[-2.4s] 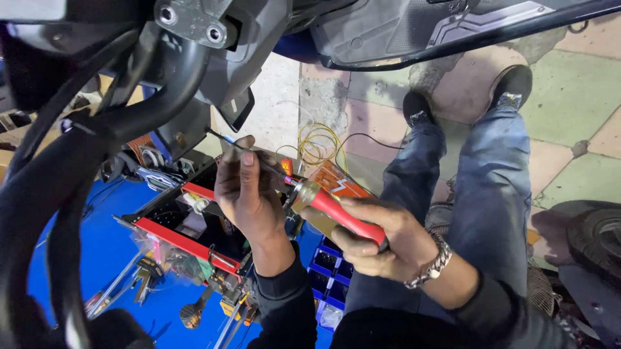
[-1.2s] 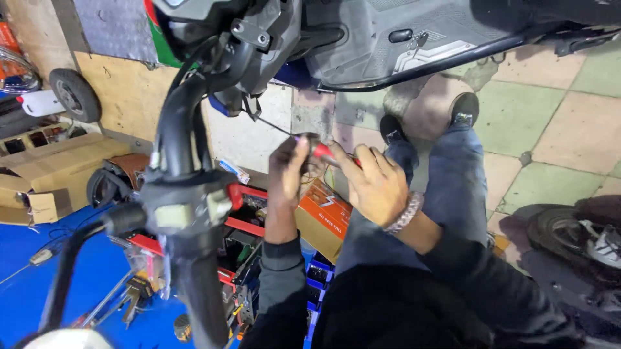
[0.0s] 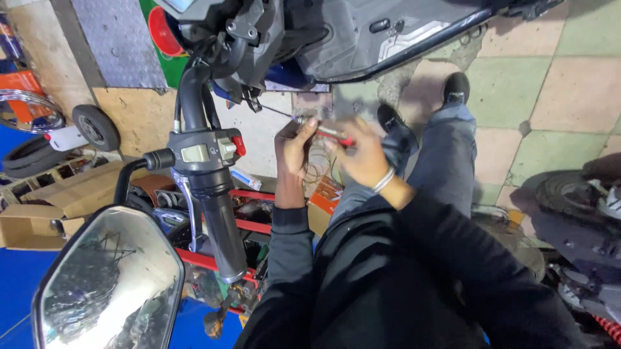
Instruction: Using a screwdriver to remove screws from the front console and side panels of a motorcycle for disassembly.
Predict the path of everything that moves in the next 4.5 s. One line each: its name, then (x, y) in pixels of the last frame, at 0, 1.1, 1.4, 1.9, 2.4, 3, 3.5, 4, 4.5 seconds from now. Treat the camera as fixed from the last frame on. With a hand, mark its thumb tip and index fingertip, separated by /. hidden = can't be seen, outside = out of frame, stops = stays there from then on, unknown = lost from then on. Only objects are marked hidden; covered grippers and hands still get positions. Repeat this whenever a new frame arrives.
red-handled screwdriver: (312, 127) (311, 124) (308, 123) (311, 116) (318, 108) (318, 105) (419, 92) (440, 83) (323, 91)
left hand: (314, 121)/(311, 117) (309, 125)/(306, 110) (310, 125)/(300, 103) (278, 105)/(278, 106) (278, 101)/(278, 103) (252, 104)/(254, 101) (343, 57)/(351, 55) (373, 62)/(374, 63) (284, 79)/(292, 75)
right hand: (336, 138)/(330, 127) (336, 134)/(339, 133) (343, 120)/(342, 124) (340, 115)/(344, 116) (345, 97)/(346, 105) (347, 118)/(347, 101) (429, 105)/(434, 92) (448, 100)/(451, 89) (343, 95)/(338, 92)

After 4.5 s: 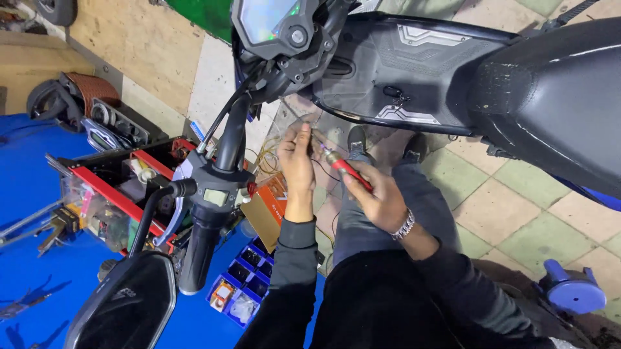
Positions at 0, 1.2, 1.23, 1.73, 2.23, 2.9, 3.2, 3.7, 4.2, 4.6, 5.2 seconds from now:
red-handled screwdriver: (331, 157) (308, 136) (310, 135) (311, 134) (317, 137) (320, 129) (317, 135) (316, 132) (319, 129) (317, 134) (322, 126)
left hand: (305, 127)/(312, 125) (281, 106)/(286, 110) (280, 107)/(285, 110) (288, 107)/(292, 110) (320, 128)/(316, 121) (323, 135)/(322, 115) (323, 136)/(319, 119) (317, 135)/(319, 126) (324, 137)/(316, 112) (323, 129)/(316, 116) (324, 132)/(317, 114)
right hand: (345, 175)/(342, 165) (322, 152)/(319, 140) (321, 152)/(319, 137) (321, 149)/(318, 137) (335, 152)/(332, 159) (336, 162)/(335, 137) (341, 148)/(338, 160) (349, 141)/(335, 156) (350, 147)/(337, 156) (338, 155)/(340, 149) (358, 136)/(350, 136)

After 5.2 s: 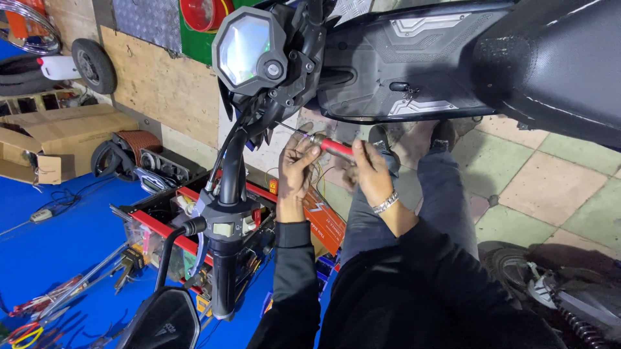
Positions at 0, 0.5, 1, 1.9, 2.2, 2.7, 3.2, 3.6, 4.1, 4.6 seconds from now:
red-handled screwdriver: (317, 141) (317, 144) (318, 145) (321, 148) (331, 143) (362, 120) (360, 96) (349, 102) (356, 118) (370, 117)
left hand: (319, 146)/(312, 130) (290, 128)/(288, 136) (286, 125)/(288, 130) (273, 124)/(271, 120) (282, 130)/(278, 119) (265, 113)/(259, 108) (261, 115)/(260, 113) (258, 118)/(260, 117) (260, 117)/(265, 117) (260, 116)/(269, 115)
right hand: (353, 144)/(348, 144) (338, 164)/(340, 160) (354, 146)/(339, 155) (341, 164)/(339, 149) (345, 158)/(342, 143) (355, 132)/(363, 109) (356, 109)/(358, 89) (347, 114)/(349, 96) (349, 125)/(352, 109) (361, 125)/(366, 108)

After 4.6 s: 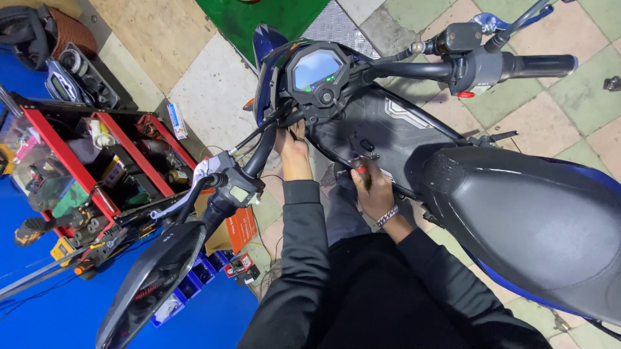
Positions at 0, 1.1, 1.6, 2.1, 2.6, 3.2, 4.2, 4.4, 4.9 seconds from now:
red-handled screwdriver: (361, 168) (368, 182) (397, 225) (395, 201) (377, 142) (375, 136) (383, 126) (386, 130) (388, 130)
left hand: (272, 113)/(280, 117) (281, 131)/(294, 136) (340, 158)/(342, 158) (373, 164)/(379, 168) (369, 120)/(367, 115) (368, 114)/(366, 110) (372, 104)/(365, 102) (385, 114)/(374, 112) (392, 133)/(387, 110)
right hand: (353, 170)/(360, 159) (360, 186)/(369, 175) (392, 227)/(397, 228) (394, 210)/(404, 197) (385, 161)/(384, 150) (385, 152)/(379, 145) (406, 136)/(397, 154) (385, 147)/(393, 136) (417, 142)/(399, 155)

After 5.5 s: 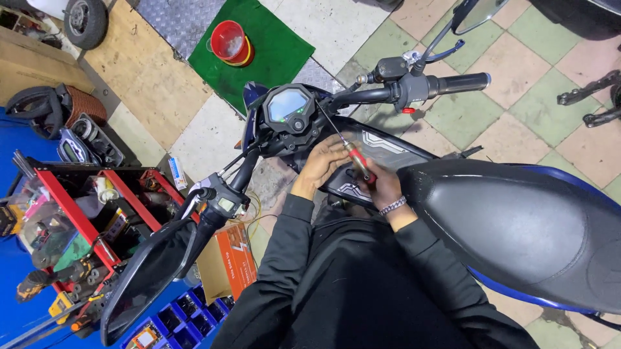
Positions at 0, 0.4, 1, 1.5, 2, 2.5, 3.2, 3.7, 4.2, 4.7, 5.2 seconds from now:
red-handled screwdriver: (349, 147) (352, 146) (348, 151) (344, 153) (346, 154) (354, 148) (356, 165) (378, 235) (382, 235) (374, 245) (371, 203)
left hand: (356, 149)/(350, 134) (357, 150)/(348, 135) (351, 145)/(347, 132) (337, 127)/(339, 128) (335, 124)/(333, 124) (321, 101)/(324, 102) (320, 102)/(323, 101) (318, 100)/(326, 98) (318, 100)/(323, 103) (333, 173)/(325, 177) (341, 165)/(344, 168)
right hand: (367, 157)/(358, 166) (370, 153)/(358, 166) (358, 157)/(358, 164) (341, 140)/(341, 158) (326, 139)/(330, 143) (337, 139)/(344, 133) (347, 150)/(362, 150) (372, 221)/(373, 229) (374, 222)/(377, 230) (367, 251)/(372, 243) (370, 213)/(374, 208)

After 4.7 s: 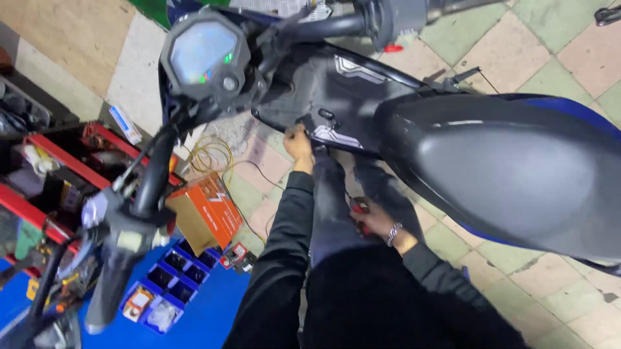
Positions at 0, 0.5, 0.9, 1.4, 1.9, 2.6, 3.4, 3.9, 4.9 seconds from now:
red-handled screwdriver: (355, 205) (349, 159) (335, 125) (335, 113) (354, 99) (363, 97) (355, 100) stops
left hand: (301, 121)/(292, 125) (312, 105)/(315, 108) (314, 76)/(319, 71) (314, 63)/(318, 58) (327, 68)/(330, 64) (374, 94)/(366, 96) (364, 96)/(346, 113) (363, 97)/(351, 107) (368, 103)/(364, 93)
right hand: (348, 214)/(353, 201) (349, 173)/(354, 164) (339, 143)/(336, 128) (339, 132)/(339, 115) (361, 109)/(353, 111) (380, 127)/(376, 107) (370, 122)/(365, 113) (366, 125)/(373, 108) (373, 123)/(383, 121)

